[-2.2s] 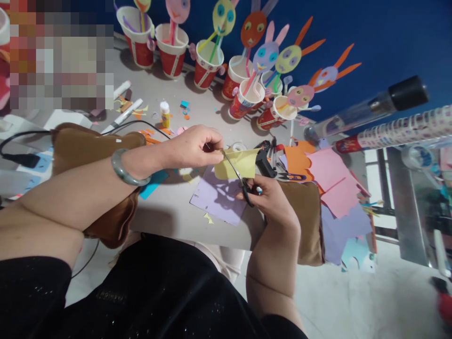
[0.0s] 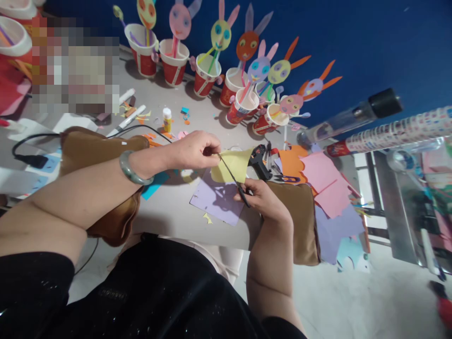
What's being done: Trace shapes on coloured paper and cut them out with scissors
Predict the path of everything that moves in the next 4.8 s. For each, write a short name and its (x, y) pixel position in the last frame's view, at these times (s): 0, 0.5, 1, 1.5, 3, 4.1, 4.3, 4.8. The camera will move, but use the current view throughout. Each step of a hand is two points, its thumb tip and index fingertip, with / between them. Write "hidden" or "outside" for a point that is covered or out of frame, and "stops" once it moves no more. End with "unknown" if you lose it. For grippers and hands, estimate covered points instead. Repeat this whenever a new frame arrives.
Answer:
black-handled scissors: (237, 185) (243, 179) (257, 164) (320, 167) (258, 149) (249, 157) (239, 161) (234, 163)
yellow paper sheet: (233, 167) (232, 162) (233, 162) (287, 163) (283, 167) stops
small round yellow paper cutout: hidden hidden hidden hidden (220, 154) (226, 148) (225, 148) (223, 142)
left hand: (214, 160)/(209, 161) (214, 159)/(208, 158) (216, 159)/(212, 159) (216, 156)/(211, 156) (221, 159)/(216, 160) (226, 152)/(219, 154) (224, 151)/(219, 152) (223, 146)/(217, 147)
right hand: (229, 196)/(248, 195) (234, 193)/(252, 193) (235, 170)/(253, 173) (303, 174)/(314, 179) (230, 158)/(232, 157) (226, 168)/(237, 172) (222, 181)/(232, 175) (229, 184)/(227, 181)

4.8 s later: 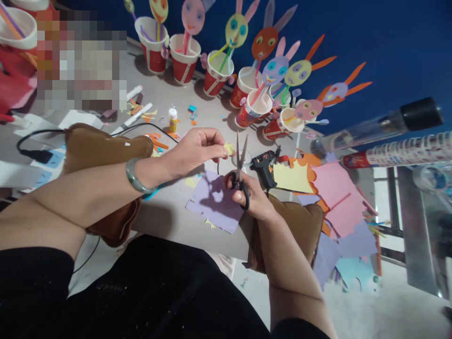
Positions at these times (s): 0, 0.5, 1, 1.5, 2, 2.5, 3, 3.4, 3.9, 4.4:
right hand: (231, 196)/(230, 188) (227, 195)/(229, 190) (223, 193)/(227, 190) stops

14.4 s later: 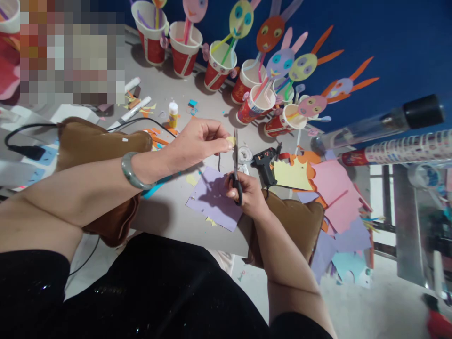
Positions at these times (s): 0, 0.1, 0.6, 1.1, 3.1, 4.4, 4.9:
black-handled scissors: (236, 169) (236, 169) (236, 169) (235, 169) (252, 160) (252, 162) (259, 176)
small round yellow paper cutout: (231, 141) (231, 140) (231, 139) (230, 140) hidden (173, 189) (173, 189)
jagged yellow paper scrap: (192, 180) (192, 180) (192, 180) (192, 180) (192, 180) (193, 181) (225, 174)
left hand: (230, 144)/(224, 148) (230, 143)/(224, 147) (234, 120)/(228, 142) (230, 143)/(224, 146) unknown
right hand: (225, 193)/(233, 191) (225, 192)/(233, 191) (225, 191)/(234, 191) (224, 191)/(233, 191) (239, 169)/(237, 179) (235, 168)/(237, 179) (223, 181)/(236, 185)

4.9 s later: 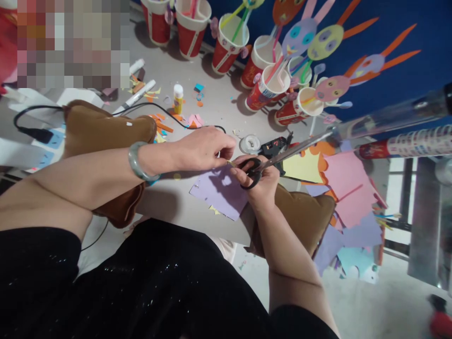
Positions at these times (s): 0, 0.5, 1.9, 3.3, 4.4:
black-handled scissors: (267, 164) (231, 190) (276, 160) (254, 158) (241, 157)
jagged yellow paper scrap: (230, 162) (233, 163) (242, 158) (245, 129) (246, 132)
left hand: (221, 160)/(224, 162) (234, 151)/(224, 162) (239, 156)/(238, 156) (248, 134)/(237, 137) (248, 137)/(236, 141)
right hand: (229, 168)/(242, 173) (235, 169)/(241, 181) (233, 165)/(246, 171) (235, 180)/(235, 171) (224, 180)/(228, 178)

